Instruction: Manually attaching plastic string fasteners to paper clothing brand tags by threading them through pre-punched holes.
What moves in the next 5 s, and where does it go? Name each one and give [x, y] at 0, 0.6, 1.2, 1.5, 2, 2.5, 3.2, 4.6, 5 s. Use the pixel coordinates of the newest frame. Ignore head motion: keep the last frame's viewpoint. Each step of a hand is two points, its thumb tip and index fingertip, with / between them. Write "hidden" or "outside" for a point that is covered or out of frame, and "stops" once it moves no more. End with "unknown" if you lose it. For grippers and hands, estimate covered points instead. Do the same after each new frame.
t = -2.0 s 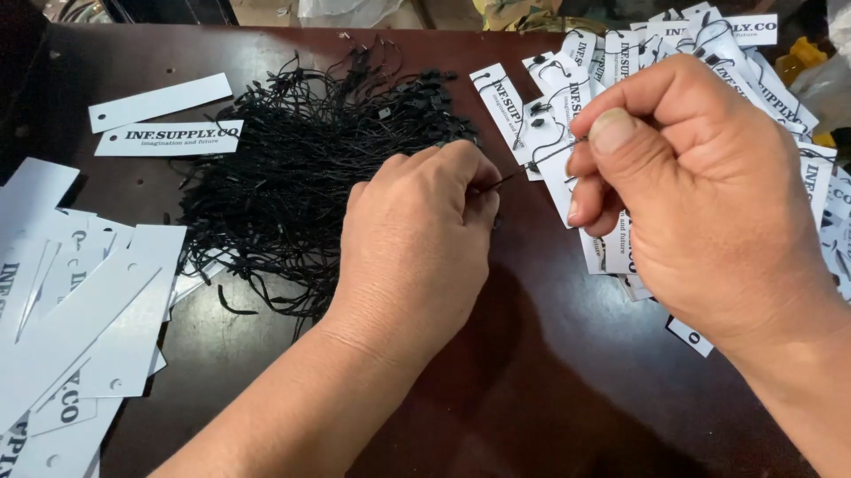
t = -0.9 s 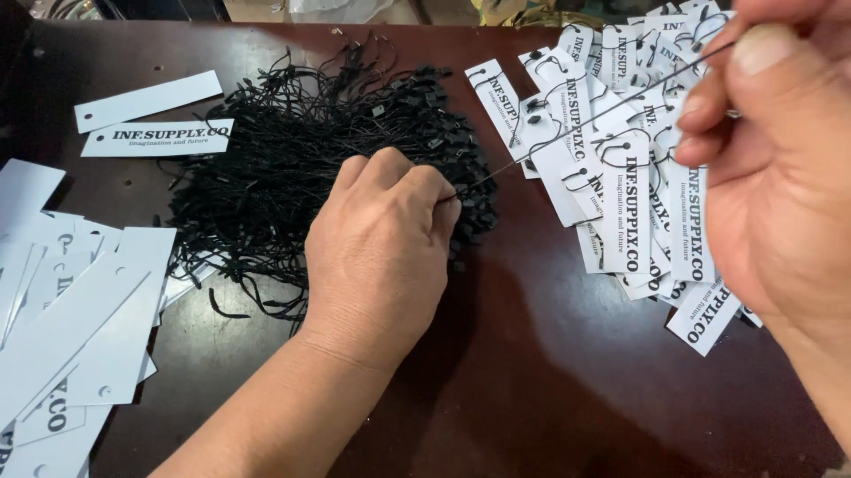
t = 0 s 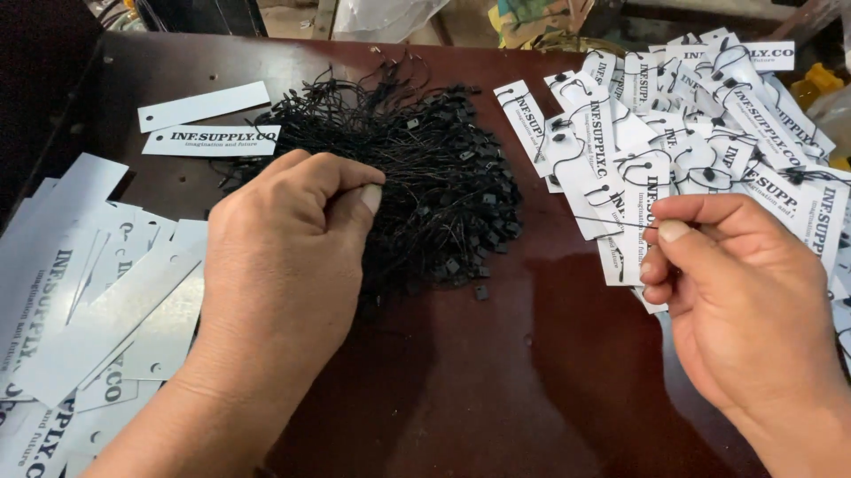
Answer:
black string fastener: [622, 224] [544, 294] [422, 292] [458, 318] [437, 300] [452, 271] [448, 275] [455, 294] [467, 272]
white paper brand tag: [109, 321] [109, 321] [109, 321] [109, 321] [109, 321] [162, 262] [173, 265] [404, 291] [435, 266]
left hand: [366, 191]/[382, 192] [377, 248]/[355, 296] [409, 291]/[392, 358] [445, 311]/[408, 369] [391, 281]/[374, 314] [213, 304]/[192, 276] [217, 270]/[153, 257] [381, 221]/[356, 237] [381, 259]/[350, 226]
right hand: [661, 231]/[660, 212] [583, 287]/[568, 257] [426, 288]/[398, 281] [458, 334]/[449, 320] [440, 300]/[446, 309] [461, 273]/[460, 277] [460, 280]/[457, 289] [459, 294]/[464, 304] [465, 284]/[470, 286]

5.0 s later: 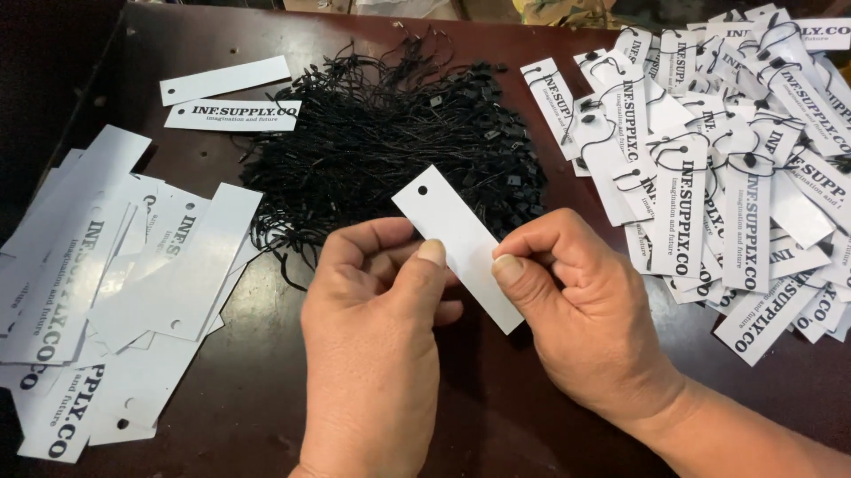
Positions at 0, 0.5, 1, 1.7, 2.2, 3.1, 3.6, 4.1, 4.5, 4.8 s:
black string fastener: [495, 256] [486, 271] [497, 259] [497, 250] [495, 252] [491, 254] [499, 257] [488, 251] [480, 246] [487, 225]
white paper brand tag: [461, 250] [416, 263] [450, 275] [482, 259] [493, 309] [474, 320] [479, 327] [498, 298] [497, 310] [511, 279]
left hand: [408, 240]/[376, 206] [392, 246]/[379, 222] [441, 261]/[475, 242] [477, 275]/[502, 243] [487, 275]/[506, 239] [480, 277]/[499, 248] [488, 246]/[507, 270] [490, 240]/[488, 266] [454, 231]/[453, 258] [352, 231]/[379, 237]
right hand: [493, 268]/[497, 271] [493, 260]/[495, 263] [505, 246]/[499, 241] [497, 250]/[498, 255] [504, 241]/[504, 260] [498, 251]/[498, 265] [495, 253]/[510, 263] [500, 254]/[510, 260] [504, 267]/[501, 253] [524, 240]/[524, 229]

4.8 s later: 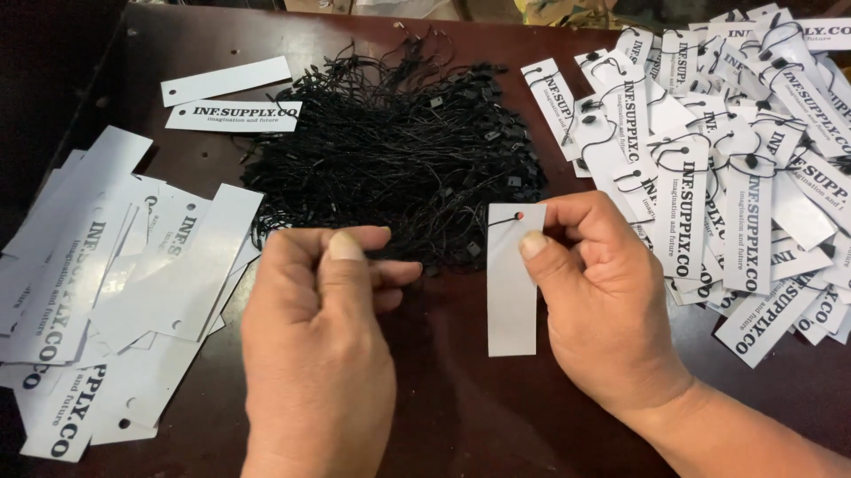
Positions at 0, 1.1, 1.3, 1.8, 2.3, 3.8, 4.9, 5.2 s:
black string fastener: [489, 226] [470, 245] [503, 268] [496, 249] [473, 259] [462, 284] [456, 227] [498, 232]
white paper brand tag: [513, 280] [611, 273] [578, 266] [607, 286] [478, 323] [464, 285] [482, 282] [505, 248]
left hand: [354, 231]/[381, 238] [329, 276]/[331, 293] [362, 278]/[352, 281] [418, 287]/[430, 271] [447, 280]/[449, 286] [437, 331]/[436, 345] [477, 254]/[470, 265] [488, 258]/[488, 251]
right hand: [526, 241]/[527, 230] [577, 240]/[583, 206] [572, 218]/[555, 219] [576, 270]/[536, 228] [552, 232]/[511, 232] [500, 332]/[515, 338] [522, 302]/[489, 316] [519, 310]/[497, 311]

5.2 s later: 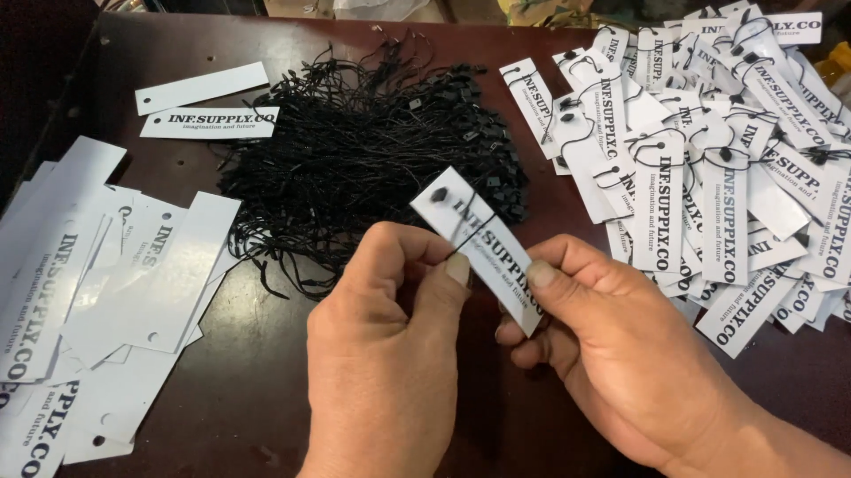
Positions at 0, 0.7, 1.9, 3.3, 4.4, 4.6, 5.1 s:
black string fastener: [473, 234] [513, 256] [533, 240] [579, 247] [707, 207] [791, 173] [794, 163]
white paper brand tag: [481, 250] [506, 271] [516, 233] [596, 260] [737, 209] [812, 189] [811, 201]
left hand: [464, 260]/[463, 253] [485, 254]/[473, 280] [520, 311]/[535, 279] [559, 260]/[556, 258] [511, 280]/[503, 296] [435, 294]/[434, 309] [349, 286]/[339, 292]
right hand: [498, 311]/[476, 312] [507, 326]/[474, 310] [563, 246]/[560, 229] [589, 266]/[581, 296] [692, 196]/[689, 204] [818, 168]/[829, 158] [808, 170]/[829, 168]

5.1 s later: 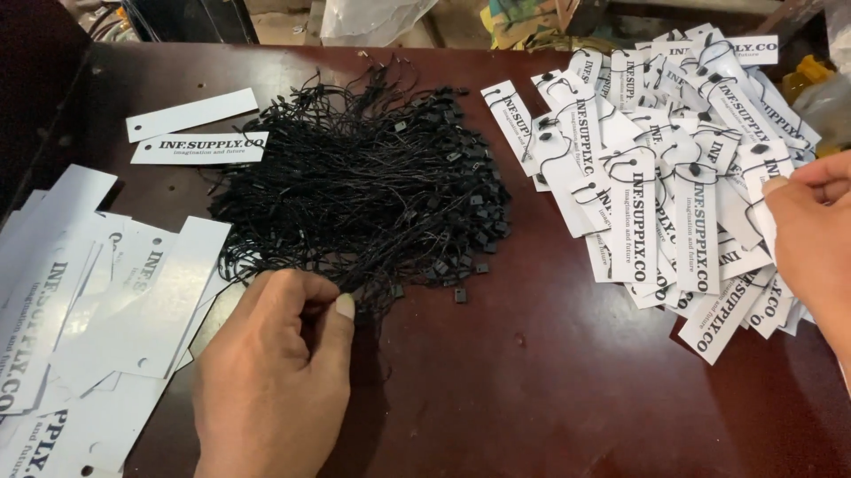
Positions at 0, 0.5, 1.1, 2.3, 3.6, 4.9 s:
white paper brand tag: [774, 212] [759, 196] stops
black string fastener: hidden hidden hidden [503, 238] [487, 265] [553, 272]
left hand: [339, 305]/[330, 311] [340, 309]/[329, 312] [326, 309]/[323, 314] [347, 318]/[338, 278] [467, 311]/[467, 227] [496, 219]/[489, 224]

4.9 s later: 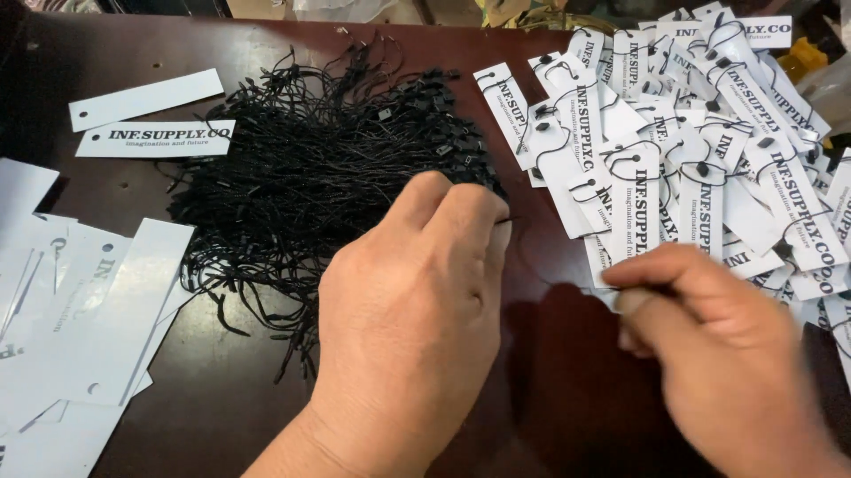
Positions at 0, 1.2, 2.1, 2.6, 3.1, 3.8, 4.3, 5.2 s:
black string fastener: [552, 281] [501, 351] [499, 327] [452, 313] [442, 303] [452, 289] [470, 293] [462, 298]
white paper brand tag: [129, 312] [129, 312] [129, 312] [129, 312] [133, 290] [280, 295] [417, 261] [467, 294]
left hand: [492, 226]/[484, 232] [493, 324]/[449, 361] [485, 300]/[428, 373] [410, 283]/[368, 350] [161, 319]/[106, 284] [232, 305]/[228, 284] [418, 297]/[406, 266] [456, 328]/[453, 268]
right hand: [639, 297]/[613, 277] [488, 371]/[434, 293] [497, 345]/[451, 311] [459, 323]/[452, 328] [452, 309]/[449, 310] [461, 292]/[458, 297] [477, 294]/[471, 296] [463, 302]/[466, 306]

